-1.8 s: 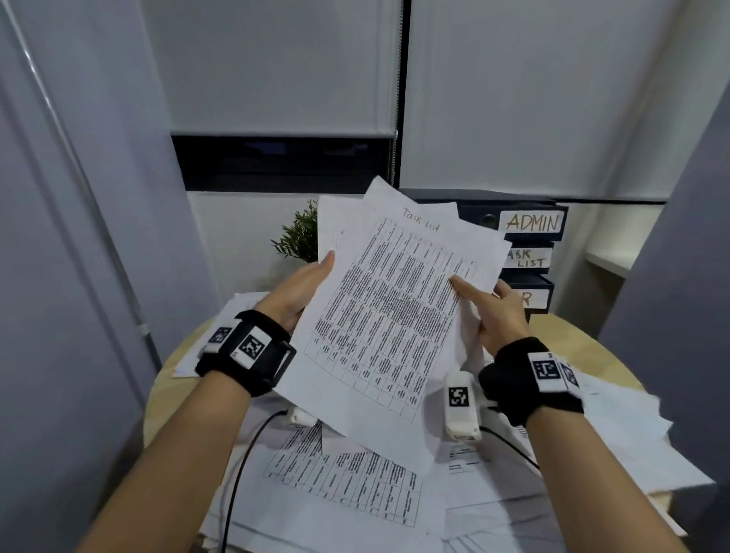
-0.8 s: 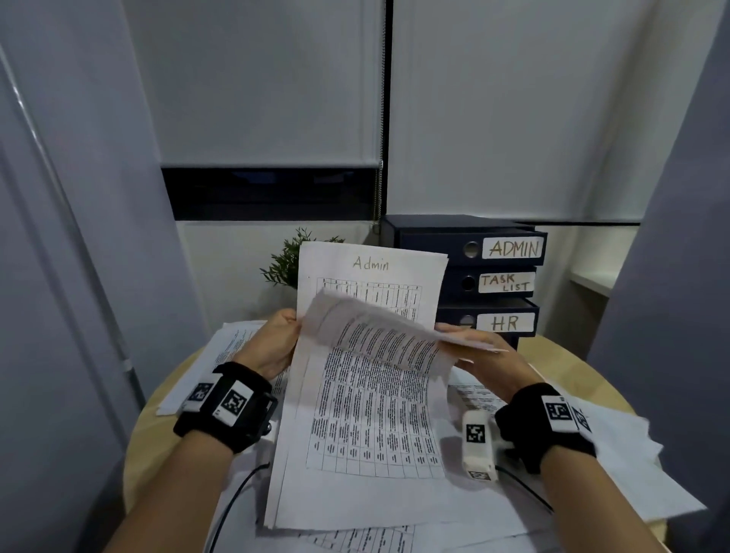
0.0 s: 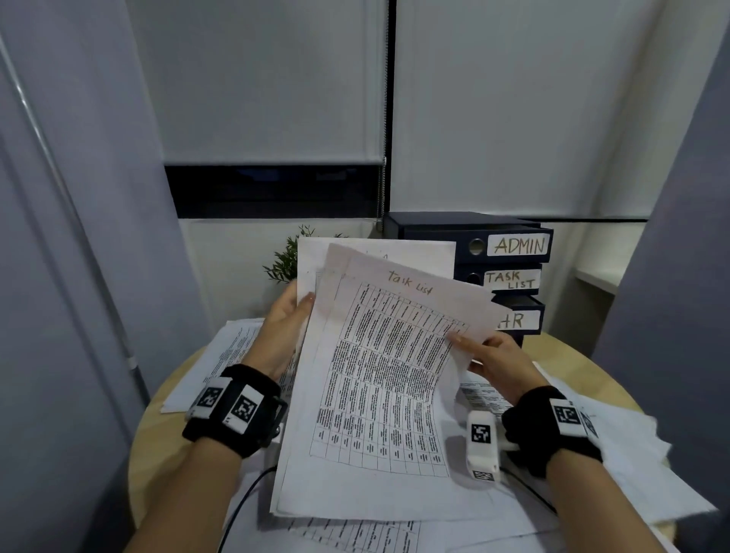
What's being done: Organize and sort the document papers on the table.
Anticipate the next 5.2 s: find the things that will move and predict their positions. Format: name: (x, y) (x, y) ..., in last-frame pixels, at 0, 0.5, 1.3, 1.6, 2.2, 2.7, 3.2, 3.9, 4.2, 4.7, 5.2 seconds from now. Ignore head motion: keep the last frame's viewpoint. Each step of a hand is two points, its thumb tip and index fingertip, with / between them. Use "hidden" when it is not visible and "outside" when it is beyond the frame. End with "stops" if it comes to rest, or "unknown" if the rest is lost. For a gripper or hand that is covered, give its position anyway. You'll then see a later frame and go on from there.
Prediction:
printed sheets headed Admin: (325, 262) (325, 258) (332, 256) (333, 257) (388, 280) (376, 255) (345, 240) (376, 261) (337, 254) stops
left hand: (314, 296)/(320, 279) (327, 287)/(304, 236) (330, 286)/(315, 242) (326, 288)/(311, 241) (363, 319)/(351, 291) (342, 296)/(325, 261) (336, 283)/(337, 288) (316, 279)/(322, 275) (319, 271)/(324, 289) (331, 277)/(345, 284) (337, 278)/(346, 268)
right hand: (458, 342)/(446, 332) (464, 341)/(451, 328) (469, 341)/(455, 326) (469, 339)/(455, 325) (463, 340)/(457, 334) (460, 339)/(460, 323) (467, 333)/(458, 325) (470, 342)/(479, 340) (476, 332)/(473, 333) (476, 332)/(486, 334) (479, 327)/(494, 332)

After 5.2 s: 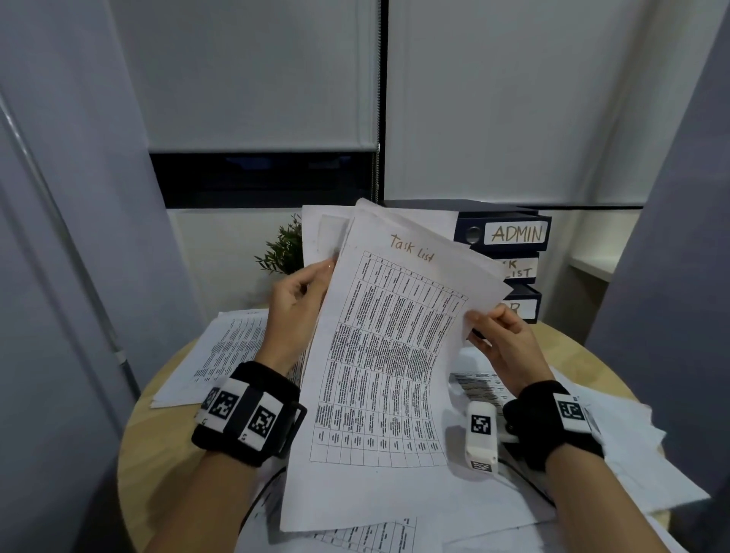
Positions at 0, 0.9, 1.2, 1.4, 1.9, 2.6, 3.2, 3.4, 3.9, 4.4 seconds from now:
printed sheets headed Task List: (383, 360) (383, 362) (384, 362) (385, 362) (384, 362) (384, 363) (384, 365) (384, 365) (389, 368) (391, 375)
printed sheets headed Admin: (327, 239) (333, 237) (334, 237) (335, 238) (333, 237) (333, 232) (334, 232) (346, 230) (369, 224) (379, 217)
left hand: (329, 268)/(339, 258) (335, 270)/(350, 268) (335, 268)/(349, 268) (337, 266)/(351, 268) (334, 262)/(354, 267) (335, 257)/(354, 267) (337, 259)/(350, 263) (353, 284)/(357, 267) (315, 248)/(322, 268) (318, 218)/(314, 247)
right hand: (476, 317)/(490, 322) (478, 319)/(493, 324) (475, 320)/(493, 324) (476, 318)/(493, 323) (474, 317)/(492, 323) (474, 318)/(491, 323) (475, 318)/(493, 324) (472, 319)/(490, 325) (474, 313)/(474, 308) (472, 318)/(460, 306)

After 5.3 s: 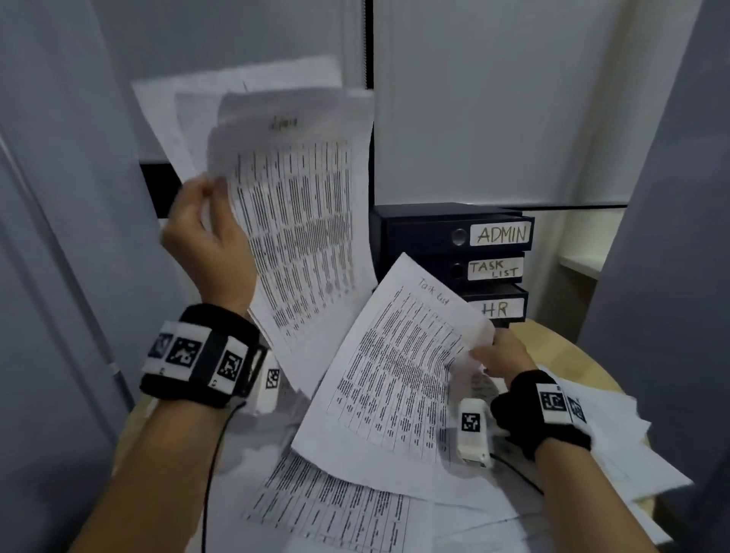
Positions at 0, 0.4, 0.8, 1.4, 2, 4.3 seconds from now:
printed sheets headed Task List: (399, 376) (398, 420) (405, 442) stops
printed sheets headed Admin: (294, 228) (269, 196) (370, 287) (384, 278) (375, 253) (331, 387)
left hand: (211, 174)/(226, 186) (159, 92)/(168, 103) (325, 210)/(284, 179) (381, 262)/(355, 245) (336, 308)/(331, 299) (344, 402)/(332, 357)
right hand: (476, 351)/(473, 346) (469, 356)/(467, 324) (425, 248)/(428, 231) (418, 256)/(415, 243) (410, 252)/(410, 251) (525, 353)/(529, 347)

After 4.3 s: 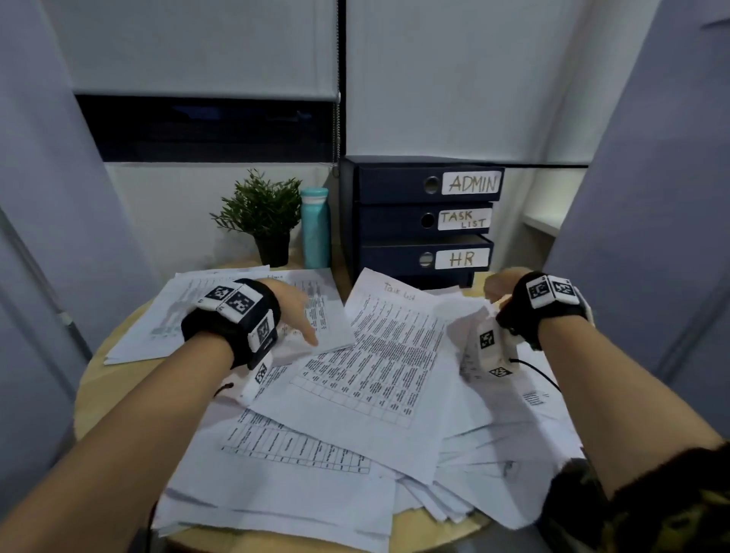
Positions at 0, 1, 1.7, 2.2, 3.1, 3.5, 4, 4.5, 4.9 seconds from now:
printed sheets headed HR: (502, 393) (502, 393) (522, 303) (507, 178) (398, 388) (380, 404) (427, 388) (416, 372) (407, 389)
bunch of mixed printed sheets: hidden hidden (457, 243) (463, 190) (350, 273) (341, 293) (324, 328) (309, 318) (295, 306)
left hand: (318, 342)/(305, 302) (424, 399)/(416, 338) (402, 389)/(391, 345) (407, 389)/(390, 335) (327, 316)/(329, 300) (296, 314)/(295, 304) (284, 309)/(289, 298) (270, 306)/(265, 291) (240, 293)/(228, 276)
right hand: (489, 297)/(493, 292) (487, 340)/(507, 324) (526, 263)/(531, 251) (616, 91)/(585, 89) (451, 276)/(464, 244) (459, 355)/(479, 338) (481, 281)/(470, 270) (483, 255)/(474, 259) (467, 265)/(455, 271)

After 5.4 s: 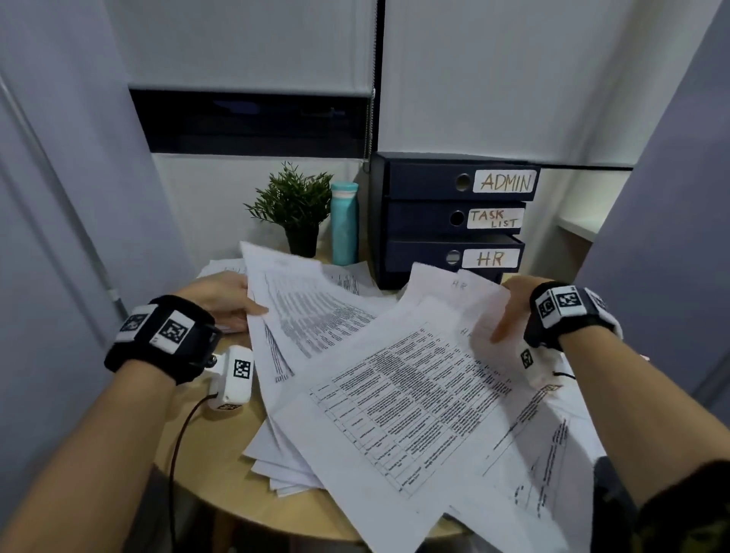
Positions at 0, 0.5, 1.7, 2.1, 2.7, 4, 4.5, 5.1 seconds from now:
printed sheets headed HR: (416, 399) (411, 381) (406, 391) (404, 409) (409, 387) (400, 377) (393, 384) (408, 368)
bunch of mixed printed sheets: (314, 317) (273, 243) (301, 328) (381, 273) (338, 312) (357, 265) (298, 325) (309, 300)
left hand: (261, 316)/(272, 305) (197, 221)/(201, 207) (335, 294)/(338, 274) (323, 306)/(336, 304) (338, 310)/(347, 311) (300, 284)/(315, 274) (322, 297)/(338, 296) (326, 274)/(329, 277)
right hand: (489, 346)/(498, 308) (481, 309)/(491, 292) (438, 280)/(462, 255) (442, 334)/(429, 315) (483, 316)/(485, 319) (425, 318)/(426, 307) (408, 329)/(422, 304) (444, 296)/(441, 282)

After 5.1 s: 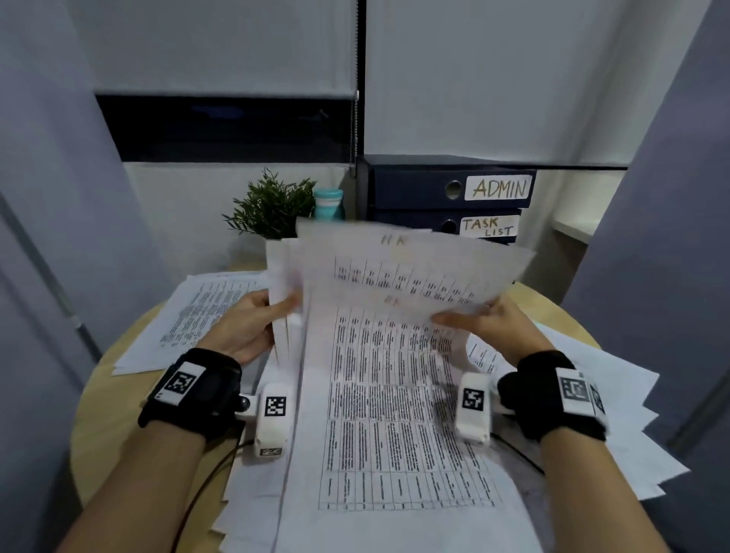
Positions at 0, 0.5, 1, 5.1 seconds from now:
printed sheets headed HR: (399, 399) (397, 397) (402, 400) (384, 387)
bunch of mixed printed sheets: (287, 325) (292, 309) (340, 294) (261, 342)
left hand: (304, 296)/(310, 297) (300, 294)/(314, 293) (292, 297)/(301, 286) (244, 273)/(277, 289)
right hand: (436, 317)/(432, 301) (429, 315)/(433, 305) (470, 337)/(452, 340) (440, 305)/(437, 299)

